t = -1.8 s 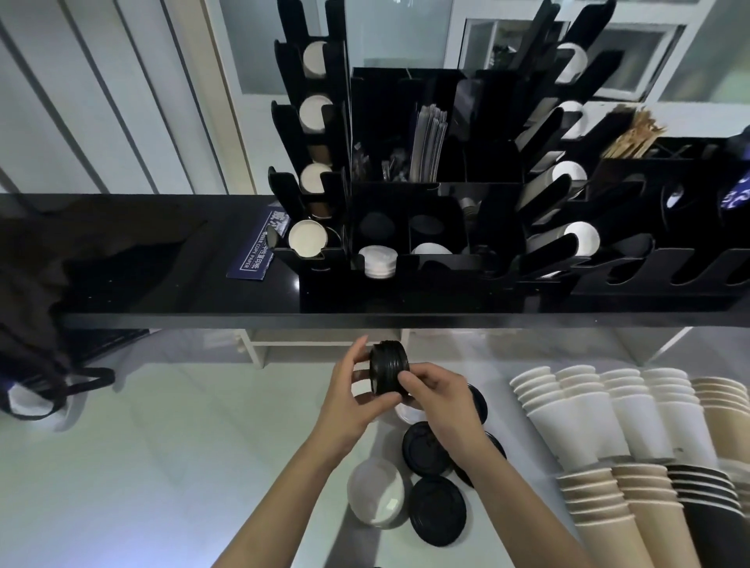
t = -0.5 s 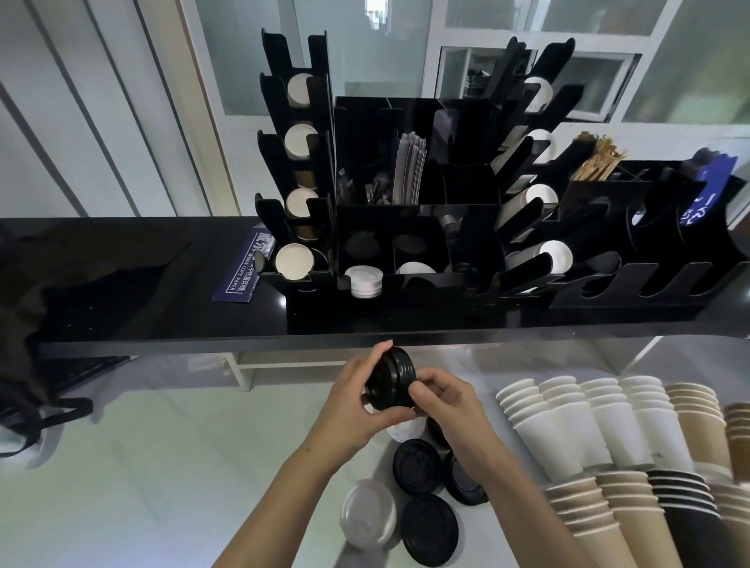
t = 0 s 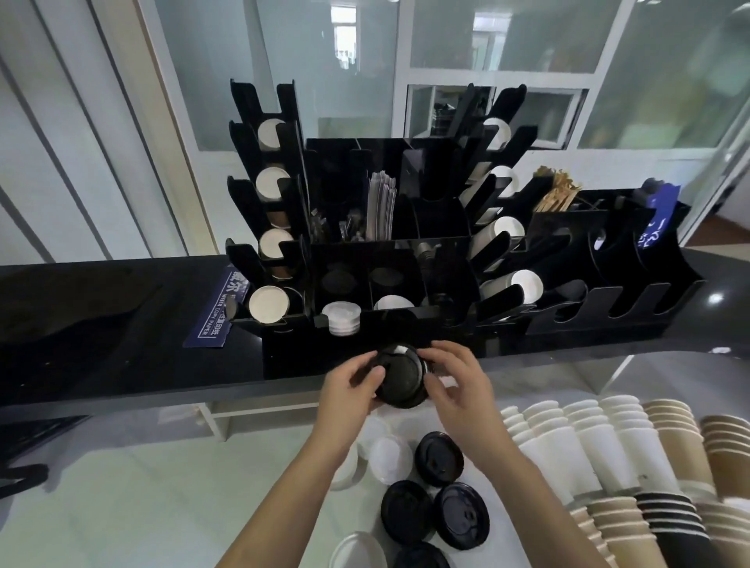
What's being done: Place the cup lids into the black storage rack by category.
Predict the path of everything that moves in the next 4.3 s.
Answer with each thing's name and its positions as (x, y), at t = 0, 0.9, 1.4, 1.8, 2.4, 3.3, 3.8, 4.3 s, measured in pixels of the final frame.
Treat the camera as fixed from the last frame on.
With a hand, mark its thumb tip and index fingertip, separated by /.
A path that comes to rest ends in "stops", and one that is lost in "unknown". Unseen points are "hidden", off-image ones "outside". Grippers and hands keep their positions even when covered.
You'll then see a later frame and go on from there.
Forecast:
stack of black cup lids: (400, 376) (445, 278) (446, 308) stops
left hand: (379, 369)/(380, 352) (387, 315)/(400, 309) (380, 311)/(396, 302) (378, 310)/(396, 300) (377, 312)/(394, 299) (379, 332)/(399, 308) (377, 455)/(382, 447) (398, 508)/(381, 491)
right hand: (424, 376)/(418, 352) (442, 291)/(447, 264) (437, 295)/(446, 281) (445, 309)/(446, 286) (443, 313)/(450, 300) (451, 329)/(444, 301) (435, 442)/(431, 420) (446, 479)/(451, 459)

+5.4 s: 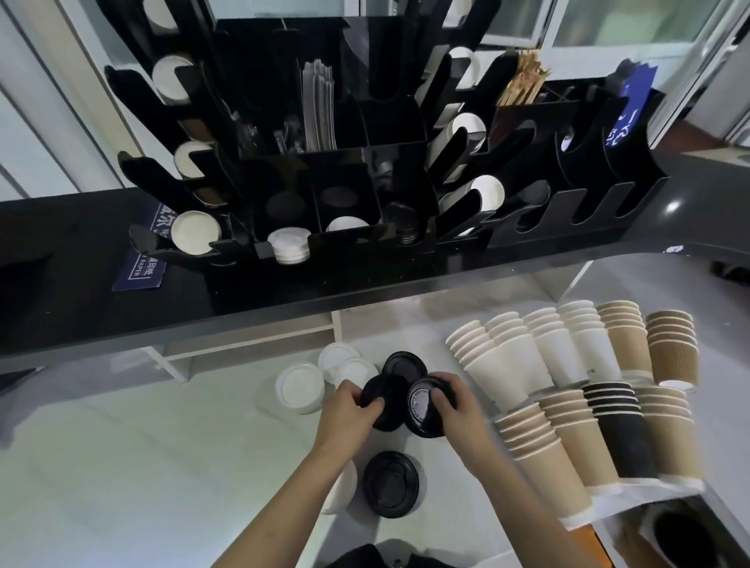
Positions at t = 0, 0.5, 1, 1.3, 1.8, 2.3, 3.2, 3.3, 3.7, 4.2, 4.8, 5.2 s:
stack of black cup lids: (384, 402) (384, 376) (373, 377) (362, 380) (495, 387) (717, 392) (673, 294) (655, 284) (611, 252) (618, 246) stops
stack of black cup lids: (428, 406) (418, 378) (394, 379) (382, 384) (537, 395) outside (715, 294) (696, 280) (653, 181) (552, 183) (531, 205) (529, 207)
left hand: (381, 399)/(366, 401) (404, 400)/(378, 344) (399, 405)/(380, 340) (396, 404)/(379, 340) (521, 419)/(503, 344) (712, 413)/(666, 346) (665, 321)/(621, 271) (648, 309)/(604, 261) (598, 269)/(560, 236) (606, 258)/(561, 232) (607, 257)/(564, 231) (601, 259)/(560, 234)
right hand: (434, 394)/(427, 382) (430, 362)/(418, 353) (407, 359)/(400, 352) (412, 348)/(389, 345) (518, 394)/(507, 354) (720, 394)/(678, 354) (682, 298)/(646, 273) (669, 288)/(641, 260) (621, 196)/(631, 170) (539, 206)/(543, 170) (526, 223)/(521, 195) (528, 221)/(538, 216)

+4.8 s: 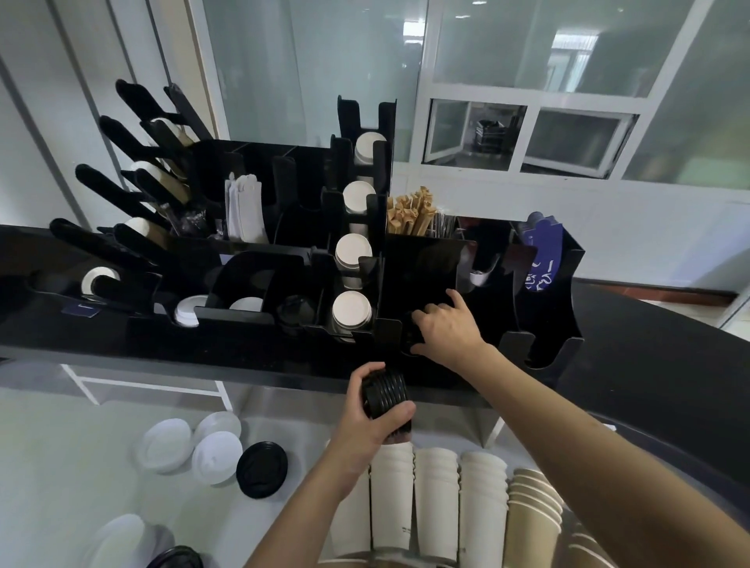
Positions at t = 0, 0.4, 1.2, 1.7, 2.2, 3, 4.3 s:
stack of black cup lids: (386, 396) (380, 397) (405, 395) (454, 402) (472, 412) (444, 391) (443, 400)
left hand: (414, 408)/(389, 366) (408, 408)/(384, 367) (433, 415)/(411, 365) (484, 417)/(461, 364) (486, 415)/(475, 370) (460, 391)/(449, 358) (466, 397)/(451, 363)
right hand: (411, 347)/(417, 317) (414, 345)/(427, 343) (435, 437)/(421, 359) (456, 448)/(461, 357) (472, 458)/(473, 367) (497, 336)/(523, 303) (475, 354)/(482, 333)

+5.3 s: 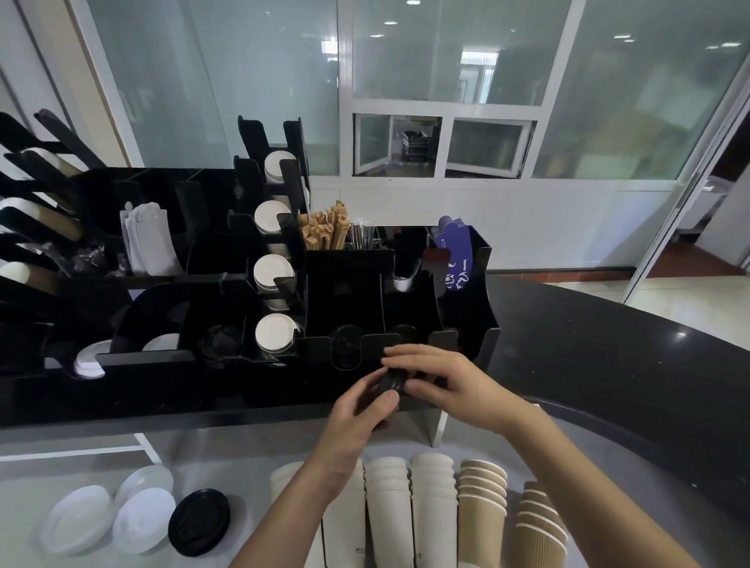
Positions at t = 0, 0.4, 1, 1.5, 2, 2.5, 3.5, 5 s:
stack of black cup lids: (394, 384) (415, 387) (461, 307) (460, 341) (457, 343) (458, 342) (464, 348) (464, 348)
stack of black cup lids: (198, 522) (198, 522) (198, 522) (198, 522) (198, 522) (198, 522) (198, 522) (183, 501)
left hand: (399, 391)/(393, 368) (402, 367)/(426, 372) (407, 363)/(395, 327) (404, 374)/(393, 331) (405, 375)/(395, 334) (398, 387)/(396, 354) outside (157, 549)/(150, 506)
right hand: (409, 383)/(386, 359) (440, 378)/(423, 365) (470, 319)/(471, 302) (466, 351)/(461, 335) (466, 354)/(462, 345) (465, 352)/(460, 330) (208, 546)/(208, 512) (156, 510)/(196, 463)

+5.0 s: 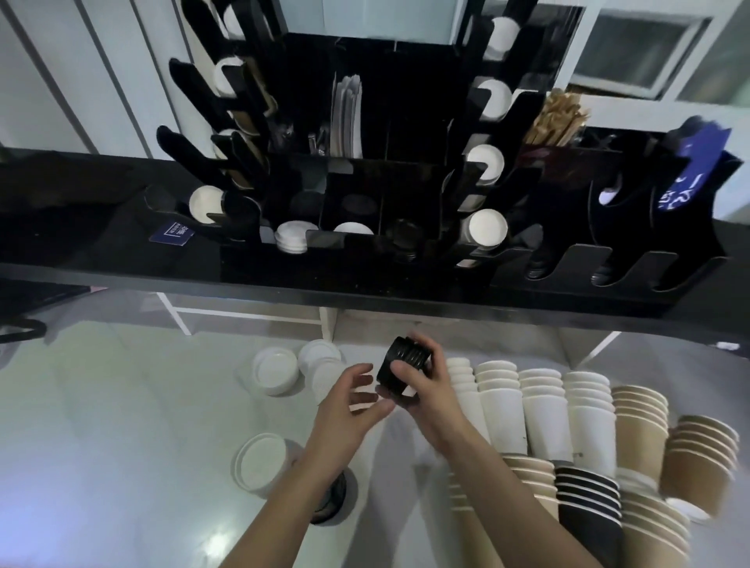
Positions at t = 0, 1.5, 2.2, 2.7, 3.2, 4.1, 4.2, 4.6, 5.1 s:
stack of black cup lids: (404, 367) (552, 326) (605, 308) (606, 301) (597, 294) (596, 305) (597, 306) (603, 308) (609, 310)
left hand: (391, 400)/(374, 366) (559, 319)/(539, 295) (625, 306)/(597, 270) (615, 295)/(586, 266) (610, 283)/(588, 258) (608, 295)/(586, 270) (610, 296)/(588, 271) (615, 296)/(593, 271) (627, 299)/(597, 272)
right hand: (389, 369)/(406, 338) (574, 338)/(571, 338) (607, 330)/(619, 324) (626, 313)/(623, 307) (633, 248)/(663, 215) (607, 272)/(603, 247) (605, 273)/(600, 247) (602, 277)/(603, 253) (605, 278)/(600, 256)

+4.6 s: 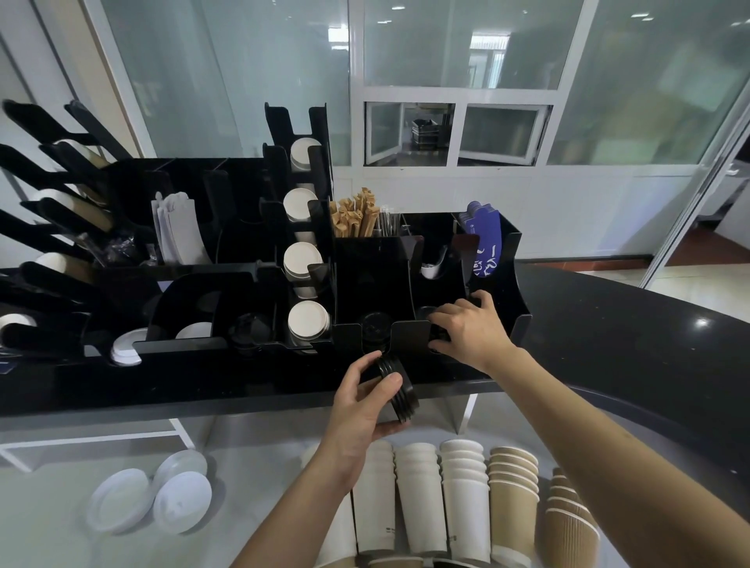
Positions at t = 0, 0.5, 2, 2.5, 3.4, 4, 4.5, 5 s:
stack of black cup lids: hidden hidden (513, 292) (498, 311) (492, 322) hidden hidden (491, 324)
stack of black cup lids: (397, 389) (398, 392) (516, 292) (499, 309) (493, 321) hidden hidden (491, 322)
left hand: (399, 378)/(386, 353) (401, 381)/(388, 354) (447, 345)/(442, 322) (431, 350)/(423, 311) (422, 353)/(416, 309) (419, 356)/(417, 312) (418, 357)/(419, 314) (401, 394)/(405, 362)
right hand: (435, 346)/(435, 322) (439, 346)/(432, 326) (527, 311)/(527, 294) (503, 323)/(494, 305) (493, 331)/(485, 321) (448, 349)/(441, 323) (446, 348)/(438, 327) (438, 363)/(436, 341)

